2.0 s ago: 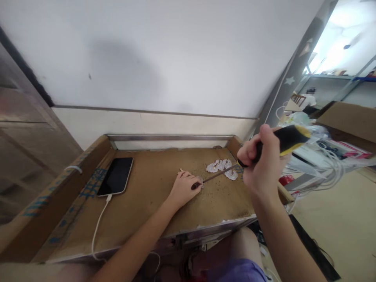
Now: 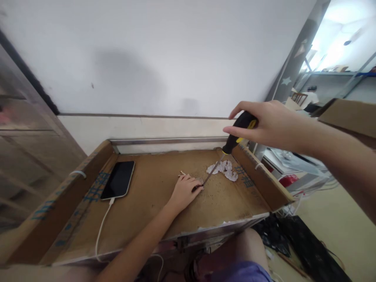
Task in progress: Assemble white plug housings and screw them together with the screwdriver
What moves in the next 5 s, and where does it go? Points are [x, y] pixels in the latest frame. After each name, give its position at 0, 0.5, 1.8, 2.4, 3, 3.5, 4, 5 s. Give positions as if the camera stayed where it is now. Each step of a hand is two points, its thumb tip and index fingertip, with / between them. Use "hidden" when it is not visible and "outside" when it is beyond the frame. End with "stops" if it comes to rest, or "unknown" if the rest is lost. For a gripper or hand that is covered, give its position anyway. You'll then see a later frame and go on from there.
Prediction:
black and yellow screwdriver: [229, 146] [228, 148] [222, 146] [221, 150] [212, 142] [223, 146] [223, 149] [219, 150]
right hand: [225, 128]/[231, 121] [227, 134]/[235, 125] [220, 140]/[223, 125] [224, 146]/[217, 134] [196, 122]/[210, 119] [216, 130]/[230, 128] [221, 143]/[229, 130] [223, 150]/[208, 133]

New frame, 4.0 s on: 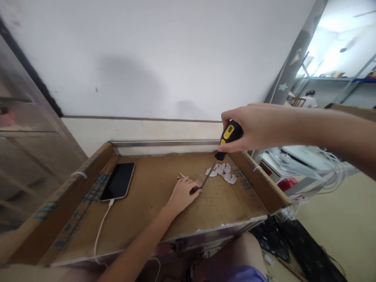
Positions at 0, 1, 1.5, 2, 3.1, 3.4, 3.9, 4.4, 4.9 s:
black and yellow screwdriver: [222, 153] [217, 154] [216, 148] [224, 151] [215, 156] [215, 156] [218, 152] [207, 147] [209, 148]
right hand: [219, 147]/[228, 134] [221, 154]/[207, 137] [212, 143]/[214, 129] [216, 129]/[226, 145] [203, 135]/[216, 151] [203, 135]/[216, 151] [209, 128]/[218, 146] [199, 137]/[203, 121] [197, 133]/[209, 128]

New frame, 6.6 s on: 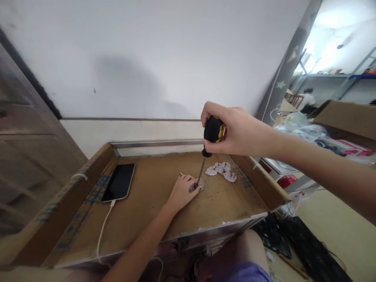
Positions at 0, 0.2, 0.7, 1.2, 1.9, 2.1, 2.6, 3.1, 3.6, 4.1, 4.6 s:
left hand: [199, 186]/[197, 188] [198, 186]/[196, 188] [198, 187]/[197, 188] [198, 187]/[197, 188] [198, 186]/[197, 188] [198, 187]/[197, 188] [204, 177]/[207, 167] unknown
right hand: [208, 143]/[206, 130] [207, 144]/[205, 131] [203, 142]/[206, 130] [207, 139]/[213, 128] [210, 148]/[206, 131] [212, 146]/[211, 126] [205, 140]/[212, 132] [207, 143]/[205, 128] [202, 139]/[203, 125] [207, 144]/[208, 127] [204, 134]/[211, 126]

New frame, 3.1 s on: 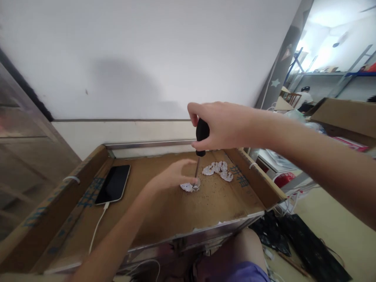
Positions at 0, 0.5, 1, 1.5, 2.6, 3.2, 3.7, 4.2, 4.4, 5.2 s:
black and yellow screwdriver: [201, 149] [201, 148] [204, 148] [206, 147] [205, 147] [212, 150] [263, 187] [216, 186] stops
clear plastic plug cover: hidden hidden hidden hidden hidden hidden [195, 180] [173, 167] [185, 166] [189, 166]
right hand: [198, 143]/[196, 127] [193, 138]/[195, 125] [199, 143]/[200, 127] [197, 133]/[204, 125] [200, 127]/[201, 119] [205, 134]/[218, 131] [261, 196]/[286, 197] [209, 191]/[211, 183] [186, 165]/[188, 161] [190, 165]/[192, 162]

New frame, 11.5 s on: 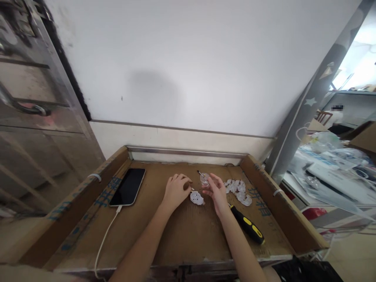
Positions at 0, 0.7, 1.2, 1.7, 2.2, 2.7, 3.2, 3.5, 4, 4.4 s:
small brass pin: [190, 187] [194, 176] [199, 179] [199, 180] [199, 180] [199, 181] hidden hidden hidden hidden
left hand: [187, 186]/[191, 184] [191, 180]/[193, 178] [195, 184]/[199, 182] [195, 183]/[199, 182] [196, 183]/[200, 182] [196, 184]/[200, 183] [188, 191]/[192, 189] [192, 191]/[193, 191] [191, 187]/[191, 188] [196, 184]/[197, 183]

